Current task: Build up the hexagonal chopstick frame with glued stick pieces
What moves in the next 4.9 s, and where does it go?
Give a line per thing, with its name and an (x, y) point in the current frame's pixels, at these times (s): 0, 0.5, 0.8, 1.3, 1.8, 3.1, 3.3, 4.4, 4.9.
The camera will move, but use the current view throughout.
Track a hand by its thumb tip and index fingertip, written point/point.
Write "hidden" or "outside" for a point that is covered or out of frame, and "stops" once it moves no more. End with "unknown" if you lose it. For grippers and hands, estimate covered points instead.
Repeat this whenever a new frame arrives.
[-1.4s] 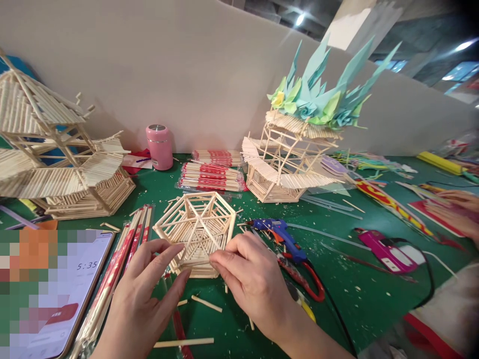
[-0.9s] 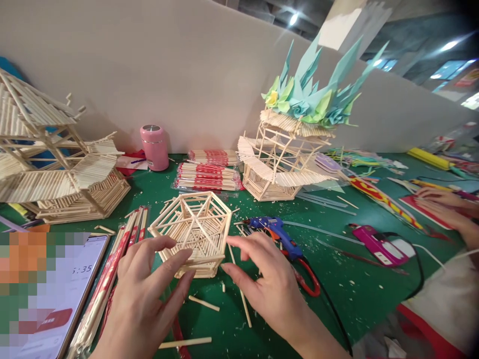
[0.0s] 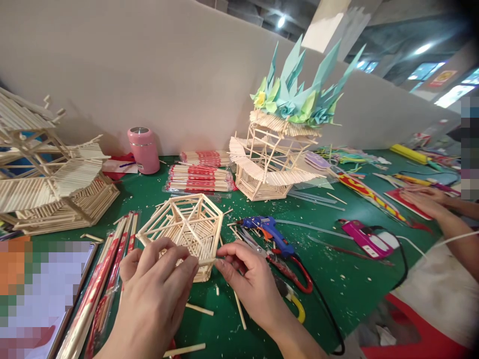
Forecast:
short chopstick piece: (201, 262) (199, 264) (192, 264) (189, 262) (189, 262) (207, 260) stops
left hand: (188, 267)/(198, 264) (186, 270)/(194, 252) (168, 275)/(152, 242) (162, 276)/(162, 253) (160, 274)/(161, 254) (191, 268)/(200, 258) (189, 268)/(202, 258) (194, 267)/(202, 265) (196, 266)/(202, 265)

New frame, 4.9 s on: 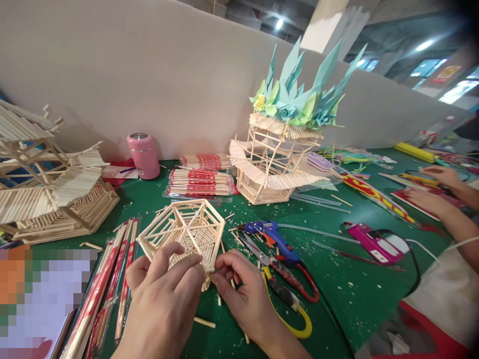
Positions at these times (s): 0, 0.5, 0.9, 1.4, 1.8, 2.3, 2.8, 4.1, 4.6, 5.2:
short chopstick piece: (207, 270) (186, 276) (171, 276) (172, 275) (171, 276) (170, 275) (185, 276) (201, 268) (202, 269) (188, 271)
left hand: (196, 277)/(202, 276) (161, 289)/(148, 260) (159, 283)/(157, 264) (159, 281)/(159, 266) (161, 281)/(161, 264) (161, 283)/(160, 266) (158, 287)/(154, 262) (184, 274)/(194, 269) (188, 272)/(197, 270) (177, 282)/(183, 255)
right hand: (213, 271)/(214, 276) (225, 270)/(232, 262) (181, 274)/(178, 273) (185, 269)/(180, 278) (183, 270)/(179, 278) (182, 270)/(179, 277) (210, 277)/(209, 252) (210, 268)/(213, 272) (211, 271)/(215, 267) (211, 263)/(203, 264)

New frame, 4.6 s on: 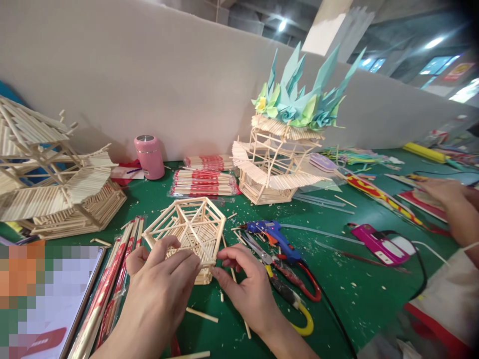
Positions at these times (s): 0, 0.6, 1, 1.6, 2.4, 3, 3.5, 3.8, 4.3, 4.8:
hexagonal chopstick frame: (186, 235) (186, 235) (186, 242) (183, 242) (182, 241) (182, 242) (182, 246) (182, 247) (184, 246) (184, 241)
short chopstick piece: (205, 264) (192, 265) (187, 268) (185, 250) (183, 241) (183, 248) (183, 256) (182, 263) (183, 276) (194, 274)
left hand: (192, 267)/(200, 265) (182, 275)/(187, 251) (165, 281)/(153, 268) (172, 264)/(174, 274) (176, 256)/(172, 268) (175, 261)/(173, 273) (173, 271)/(174, 278) (172, 276)/(174, 283) (172, 287)/(169, 279) (198, 275)/(205, 268)
right hand: (214, 266)/(218, 263) (214, 259)/(206, 260) (209, 265)/(202, 251) (199, 247)/(187, 249) (196, 238)/(188, 236) (195, 243)/(189, 242) (195, 252)/(188, 253) (196, 259)/(186, 261) (199, 272)/(188, 268) (246, 268)/(238, 256)

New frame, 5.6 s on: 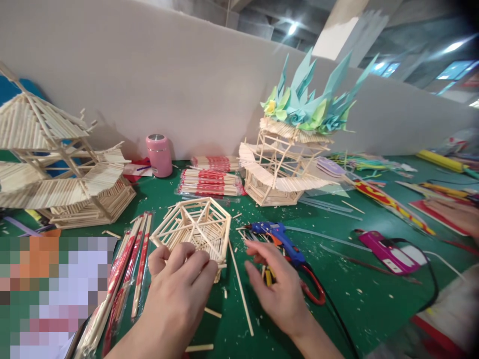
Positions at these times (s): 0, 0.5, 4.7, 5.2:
red and yellow handled scissors: (274, 264) (284, 275) hidden hidden
left hand: (211, 267)/(217, 271) (209, 268)/(215, 270) (206, 263)/(218, 261) (209, 261)/(221, 261)
right hand: (252, 260)/(247, 244) (294, 283)/(289, 267) unknown

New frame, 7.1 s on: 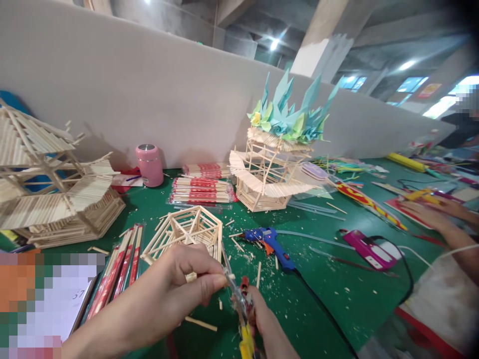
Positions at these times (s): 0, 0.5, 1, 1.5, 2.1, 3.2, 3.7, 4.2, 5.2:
short chopstick piece: (228, 277) (227, 275) (227, 273) (227, 268) (230, 277) hidden hidden (217, 264) (190, 278)
red and yellow handled scissors: (245, 311) (244, 310) (245, 312) (245, 313) (248, 312) (246, 308) (273, 276) (282, 278) (282, 278)
left hand: (225, 276)/(231, 305) (230, 274)/(233, 297) (229, 270)/(221, 304) (229, 265)/(220, 294) (233, 280)/(231, 298) (226, 263)/(219, 296) (213, 249)/(220, 259) (213, 263)/(227, 232) (158, 295)/(168, 276)
right hand: (230, 306)/(231, 309) (236, 277)/(231, 309) (233, 277)/(240, 317) (233, 285)/(236, 320) (231, 309)/(230, 309) (243, 291)/(241, 322) (268, 292)/(270, 277) (257, 275)/(245, 268) (217, 265)/(219, 276)

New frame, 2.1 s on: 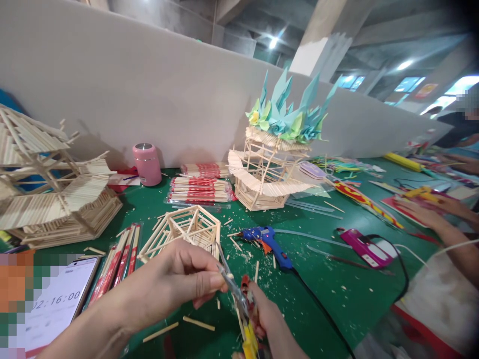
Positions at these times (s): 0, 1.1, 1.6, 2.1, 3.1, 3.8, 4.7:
short chopstick piece: (227, 278) hidden hidden (214, 265) (187, 279) (190, 279) (190, 278)
red and yellow handled scissors: (245, 312) (243, 308) (271, 275) (279, 278) stops
left hand: (229, 281)/(228, 299) (223, 264)/(216, 298) (209, 250)/(217, 260) (209, 264)/(224, 232) (154, 296)/(165, 277) (169, 288)/(175, 275) (171, 284)/(182, 278)
right hand: (229, 310)/(227, 309) (240, 291)/(239, 322) (266, 291)/(268, 276) (255, 276)/(242, 269) (214, 266)/(216, 276) (213, 265)/(217, 276) (209, 267)/(208, 275)

